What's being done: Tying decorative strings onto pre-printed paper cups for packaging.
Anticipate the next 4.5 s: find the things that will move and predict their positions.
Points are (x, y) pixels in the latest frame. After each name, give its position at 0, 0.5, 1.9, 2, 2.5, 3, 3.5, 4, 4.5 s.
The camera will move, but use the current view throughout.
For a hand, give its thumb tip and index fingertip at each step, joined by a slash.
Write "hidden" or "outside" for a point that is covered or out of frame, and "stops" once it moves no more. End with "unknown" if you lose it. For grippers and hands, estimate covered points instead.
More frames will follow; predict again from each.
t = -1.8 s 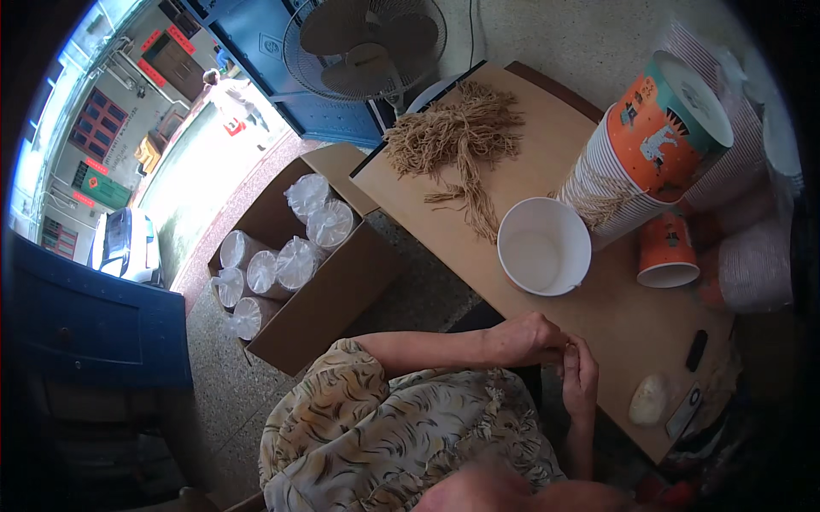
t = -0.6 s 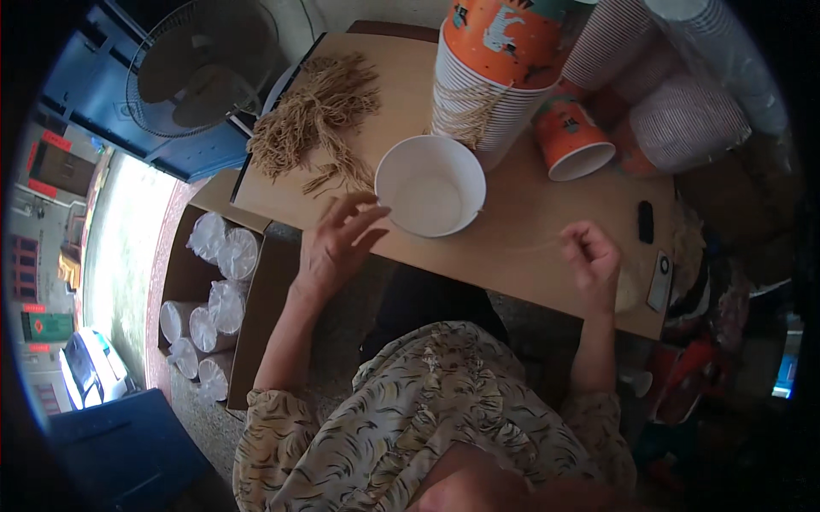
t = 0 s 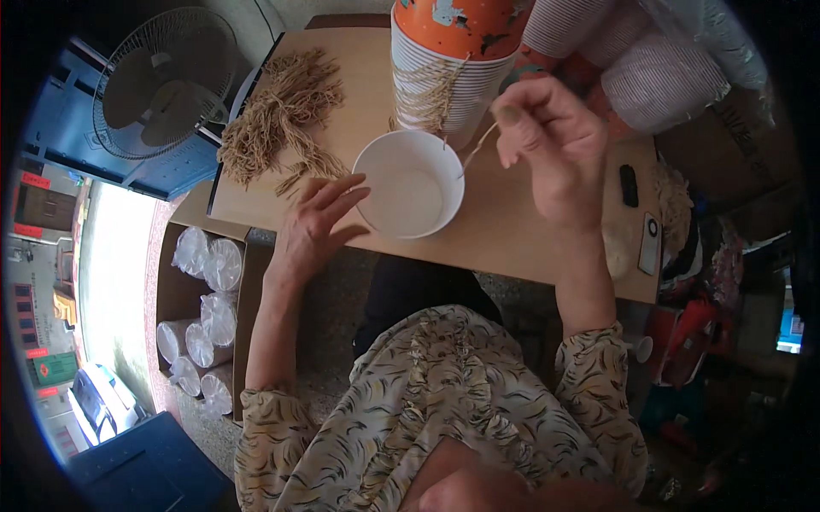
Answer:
orange printed paper cup: (407, 184) (421, 180) (417, 207) (417, 206) (417, 205) (417, 203) (419, 200) (410, 194) (414, 228)
tan twine string: (479, 145) (483, 182) (444, 194) (444, 194) (446, 193) (445, 191) (444, 192) (416, 242) (394, 187)
left hand: (366, 229)/(367, 195) (384, 223)/(384, 214) (388, 268)/(395, 254) (387, 268)/(396, 254) (389, 267)/(399, 257) (388, 269)/(404, 260) (391, 271)/(411, 263) (397, 255)/(404, 249) (394, 234)/(399, 225)
right hand: (505, 114)/(501, 111) (587, 245)/(595, 241) (414, 250)/(417, 249) (415, 251)/(416, 249) (416, 249)/(419, 248) (416, 249)/(420, 250) (420, 251)/(422, 252) (421, 230)/(411, 215) (428, 224)/(424, 203)

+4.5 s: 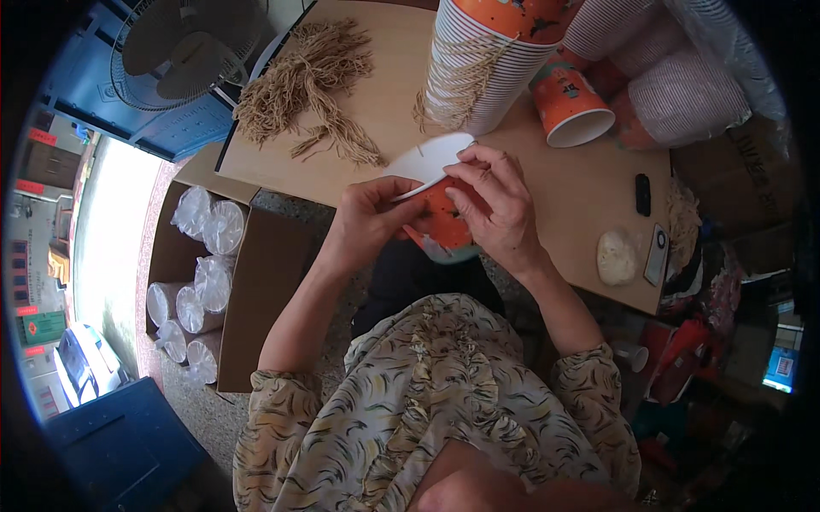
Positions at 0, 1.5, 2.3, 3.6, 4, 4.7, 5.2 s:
orange printed paper cup: (436, 200) (393, 147) (399, 145) (409, 148) stops
tan twine string: (423, 154) (434, 201) (432, 196) (440, 178) (440, 189) (445, 177) (447, 159)
left hand: (417, 202)/(422, 194) (417, 197)/(412, 159) (424, 204)/(434, 185) (437, 193)/(432, 176) (431, 193)/(426, 166) (436, 191)/(431, 168) (437, 194)/(440, 172)
right hand: (455, 194)/(454, 172) (460, 199)/(452, 197) (435, 205)/(429, 203) stops

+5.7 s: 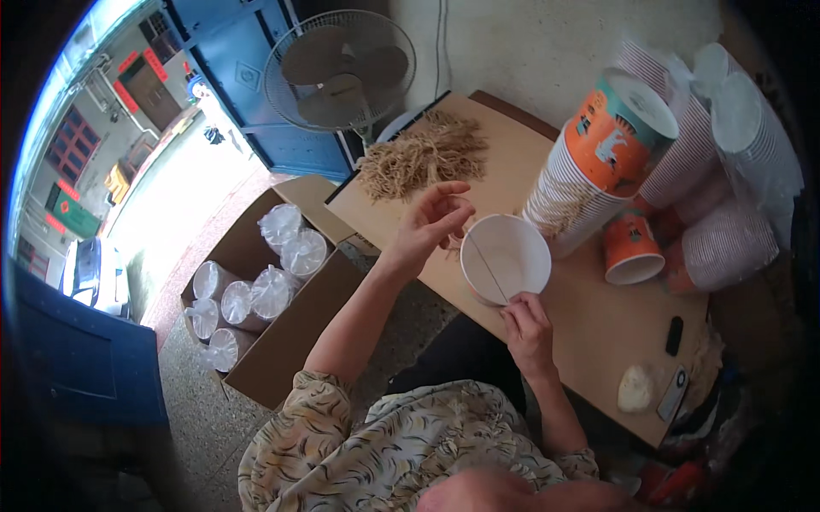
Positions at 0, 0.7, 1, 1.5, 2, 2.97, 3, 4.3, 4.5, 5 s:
tan twine string: (488, 268) (512, 266) (515, 271) (508, 301) (528, 286) (510, 282) (510, 282) (513, 285) (514, 284) (510, 278)
left hand: (468, 210)/(467, 189) (536, 224)/(549, 206) (533, 237)/(545, 219) (508, 288)/(515, 278) (516, 298)/(517, 303) (501, 281)/(507, 295) (502, 281)/(506, 297) (503, 290)/(506, 289) (500, 288)/(502, 286) (497, 287)/(500, 279)
right hand: (506, 313)/(510, 311) (501, 305)/(507, 302) (501, 302)/(500, 302) (511, 308)/(512, 303) (524, 306)/(526, 306) (518, 282)/(516, 284) (519, 283)/(517, 285) (521, 278)/(517, 281) (528, 277)/(523, 281) (513, 277)/(508, 287)

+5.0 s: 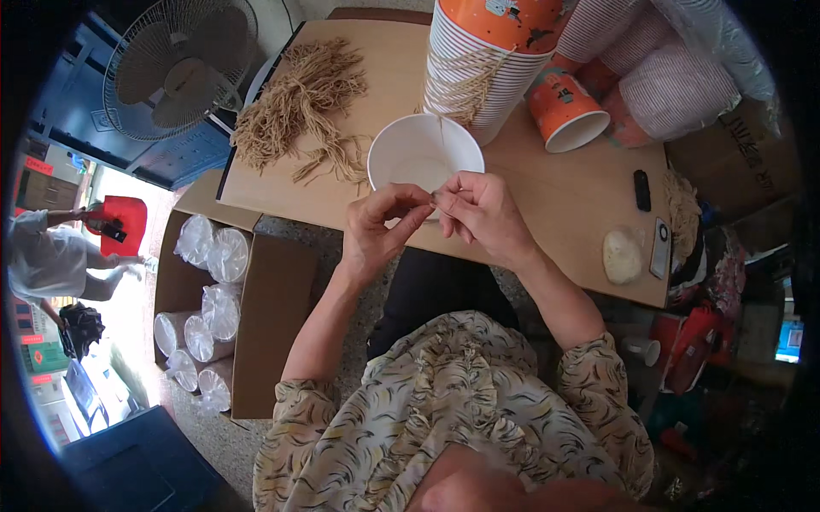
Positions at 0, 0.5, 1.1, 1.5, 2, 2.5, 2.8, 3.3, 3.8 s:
right hand: (438, 193)/(438, 205) (450, 184)/(448, 179) (433, 211)/(438, 202) (433, 206)/(437, 201) (432, 203)/(437, 202) (433, 193)/(437, 197) (436, 193)/(436, 194) (435, 198)/(433, 192) (440, 194)/(434, 188)

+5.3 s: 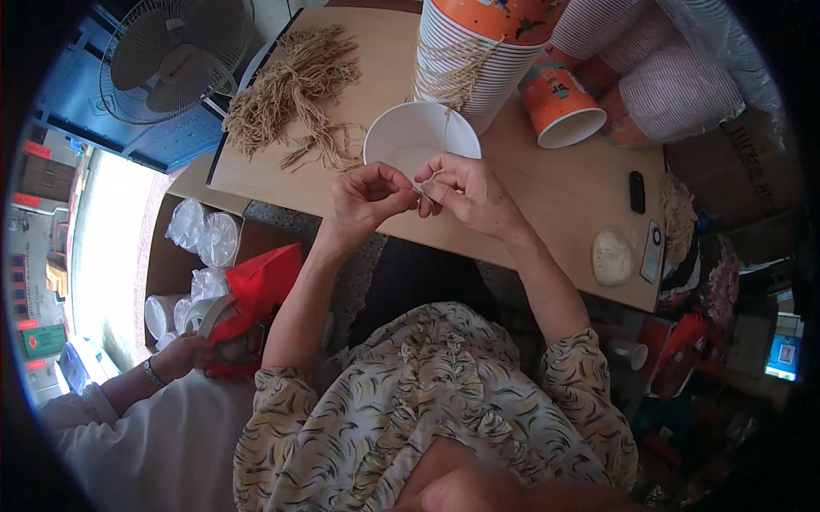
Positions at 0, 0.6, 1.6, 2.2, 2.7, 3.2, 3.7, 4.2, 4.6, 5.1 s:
orange printed paper cup: (422, 143) (422, 143) (422, 143) (422, 143) (422, 143) (422, 143) (440, 212) (469, 135) (589, 84) outside
tan twine string: (419, 188) (420, 190) (419, 189) (424, 188) (433, 181) (454, 185) (425, 160) (356, 166) (447, 97) outside
left hand: (410, 193)/(408, 187) (408, 191)/(408, 183) (409, 190)/(411, 183) (409, 189)/(414, 181) (423, 192)/(425, 183) (418, 206)/(416, 201) (395, 224)/(396, 218) (358, 185)/(361, 173) (346, 98)/(358, 33) outside
right hand: (427, 184)/(423, 188) (429, 183)/(424, 186) (426, 185)/(427, 190) (429, 180)/(431, 186) (435, 175)/(441, 177) (477, 179)/(482, 180) (461, 111)/(462, 92) (549, 220)/(555, 89) (674, 196)/(701, 70) unknown

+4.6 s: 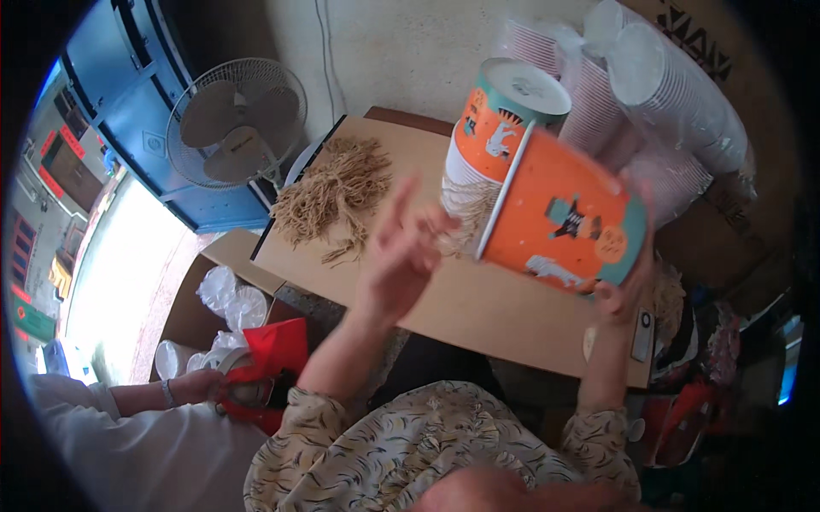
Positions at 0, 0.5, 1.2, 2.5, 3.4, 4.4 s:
orange printed paper cup: (561, 214) (574, 59) (525, 104) (505, 138) stops
tan twine string: (466, 233) (476, 89) (454, 156) (462, 194) hidden hidden
orange printed paper cup: (557, 222) (557, 222) (557, 222) (557, 222) (532, 279) (480, 305)
left hand: (407, 230)/(412, 179) (437, 66)/(426, 46) (441, 164)/(432, 142) (420, 199)/(419, 187) (502, 297)/(492, 249) (438, 271)/(440, 275)
right hand: (607, 283)/(644, 180) (617, 31)/outside (531, 78)/(523, 25) (569, 122)/(574, 77) (571, 277)/(574, 283) (480, 335)/(515, 281)

